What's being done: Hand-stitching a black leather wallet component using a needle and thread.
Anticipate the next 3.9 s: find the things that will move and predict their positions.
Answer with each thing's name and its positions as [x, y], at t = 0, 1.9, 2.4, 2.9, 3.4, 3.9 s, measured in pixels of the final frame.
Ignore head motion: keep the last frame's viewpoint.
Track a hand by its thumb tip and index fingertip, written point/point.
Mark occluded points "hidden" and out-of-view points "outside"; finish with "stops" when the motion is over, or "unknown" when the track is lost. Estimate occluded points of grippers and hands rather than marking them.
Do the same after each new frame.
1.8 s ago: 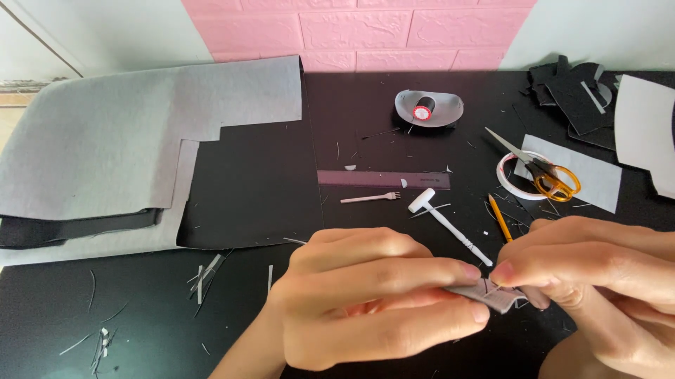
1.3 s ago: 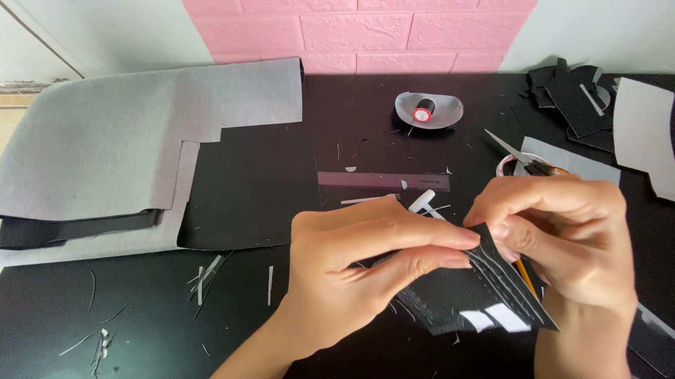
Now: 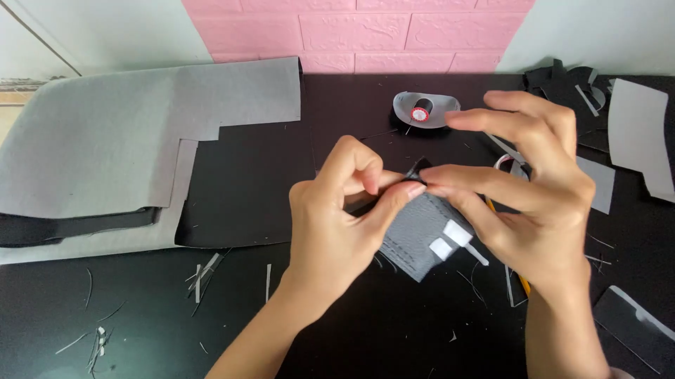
black leather wallet piece: [420, 224] [405, 226] [404, 270] [408, 282] [405, 282] [405, 267]
left hand: [418, 183]/[369, 194] [400, 189]/[368, 171] [425, 235]/[409, 202] [433, 254]/[420, 211] [435, 255]/[425, 213] [431, 228]/[419, 210]
right hand: [435, 173]/[426, 175] [623, 192]/[599, 205] [462, 220]/[466, 219] [471, 228]/[468, 231] [471, 221]/[466, 225] [474, 211]/[466, 218]

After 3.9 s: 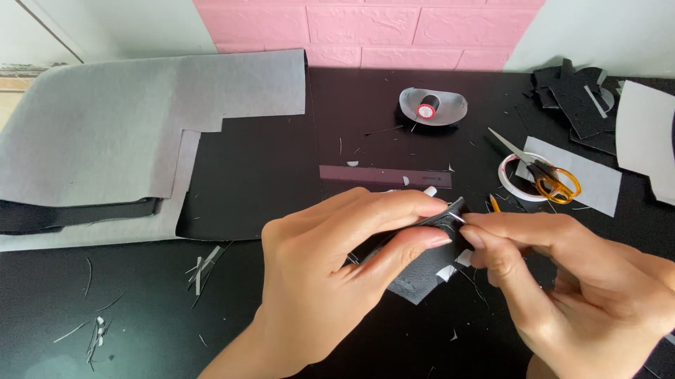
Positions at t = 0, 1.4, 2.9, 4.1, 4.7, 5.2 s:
black leather wallet piece: [420, 263] [466, 216] [472, 215] [441, 212] [413, 243] [397, 239]
sewing needle with black thread: [457, 217] hidden hidden [449, 179] [500, 124] hidden
left hand: [446, 225]/[436, 206] [436, 223]/[445, 216] [436, 237]/[448, 216] [418, 193]/[432, 213] [436, 216]/[431, 211] [411, 198]/[409, 188]
right hand: [489, 209]/[481, 216] [493, 199]/[485, 232] [500, 208]/[479, 228] [449, 193]/[450, 195] [494, 138]/[492, 135] unknown

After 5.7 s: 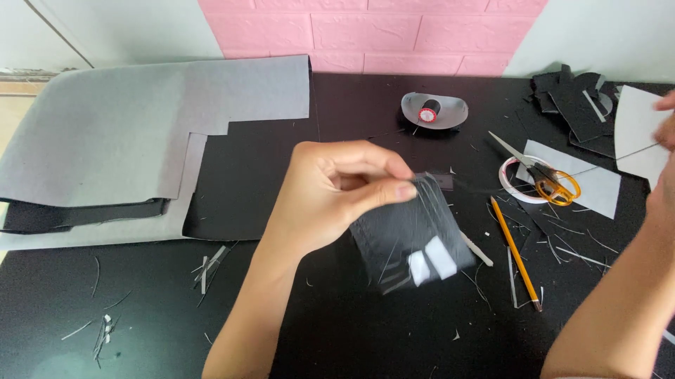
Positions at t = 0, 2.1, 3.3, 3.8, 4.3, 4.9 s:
black leather wallet piece: [408, 232] [411, 231] [423, 219] [416, 212] [409, 211] [412, 223]
sewing needle with black thread: hidden hidden hidden [429, 188] [423, 195] [458, 173]
left hand: [413, 190]/[410, 181] [423, 198]/[412, 179] [404, 215]/[398, 204] [400, 206]/[397, 191] [410, 187]/[402, 189] [410, 188]/[406, 187]

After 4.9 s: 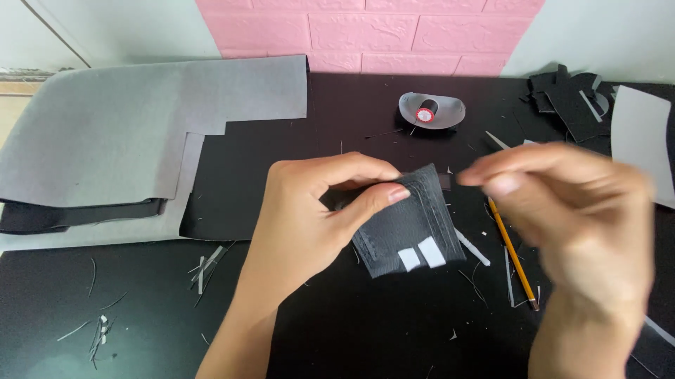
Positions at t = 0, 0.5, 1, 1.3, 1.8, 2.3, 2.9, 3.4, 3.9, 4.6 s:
black leather wallet piece: [406, 226] [398, 268] [408, 272] [461, 253] [434, 236] [465, 282] [435, 285] [435, 284] [432, 286] [434, 294]
sewing needle with black thread: [454, 175] [466, 200] [481, 229] [491, 249] [494, 280] [490, 280] [461, 232] [465, 231] [466, 232] [479, 245]
left hand: [404, 191]/[401, 190] [403, 222]/[398, 224] [414, 230]/[412, 235] [430, 234]/[443, 240] [424, 247]/[451, 280] [419, 273]/[445, 299] [445, 247]/[447, 248] [438, 243]/[449, 242] [442, 244]/[444, 242] [439, 245]/[445, 246]

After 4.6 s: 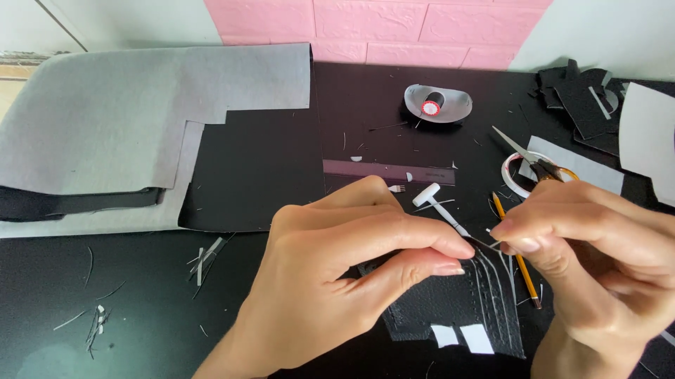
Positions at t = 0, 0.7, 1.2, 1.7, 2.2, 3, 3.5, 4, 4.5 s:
black leather wallet piece: [448, 298] [452, 293] [453, 294] [454, 302] [453, 304] [441, 268] [434, 252] [451, 266] [484, 268]
sewing needle with black thread: [491, 245] [488, 234] [490, 236] [493, 238] [494, 240] [467, 244] [451, 246] [482, 239] [512, 232]
left hand: [454, 246]/[461, 247] [464, 250]/[466, 246] [454, 249]/[474, 245] [461, 258]/[475, 248] [462, 258]/[473, 245] [454, 232]/[455, 203] [442, 209]/[444, 203] [450, 225]/[449, 229] [467, 241]/[472, 259]
right hand: [518, 225]/[504, 227] [516, 221]/[506, 219] [524, 220]/[513, 220] [526, 221]/[513, 228] [533, 232]/[518, 228] [490, 250]/[476, 257] [469, 232]/[465, 235] [554, 214]/[543, 214] [538, 227]/[527, 220]

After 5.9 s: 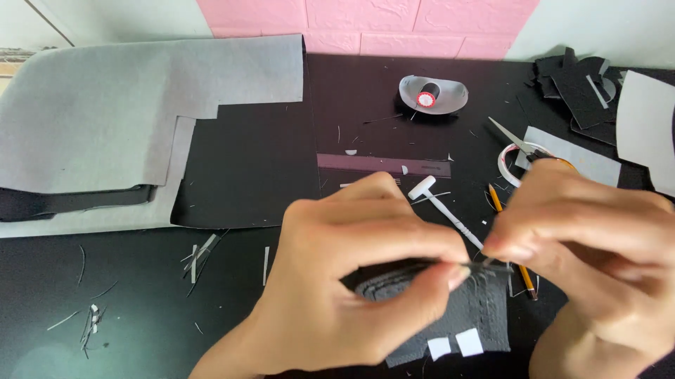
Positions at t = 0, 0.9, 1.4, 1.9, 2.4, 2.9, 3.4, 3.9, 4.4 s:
black leather wallet piece: [454, 311] [431, 324] [434, 319] [443, 323] [454, 339] [457, 342] [462, 347] stops
sewing needle with black thread: [477, 258] [463, 255] [460, 249] hidden hidden hidden hidden hidden hidden
left hand: [461, 261]/[464, 277] [450, 263]/[448, 259] [450, 256]/[445, 252] [459, 264]/[460, 257] [468, 288]/[470, 279] [468, 299]/[476, 288] [478, 303]/[482, 289] [477, 308]/[483, 296] [479, 303]/[478, 297]
right hand: [515, 239]/[493, 252] [486, 242]/[479, 253] [505, 245]/[480, 239] [509, 239]/[485, 239] [513, 253]/[498, 260] [512, 265]/[497, 269] [534, 276]/[511, 277] [522, 273]/[512, 277] [537, 275]/[519, 282]

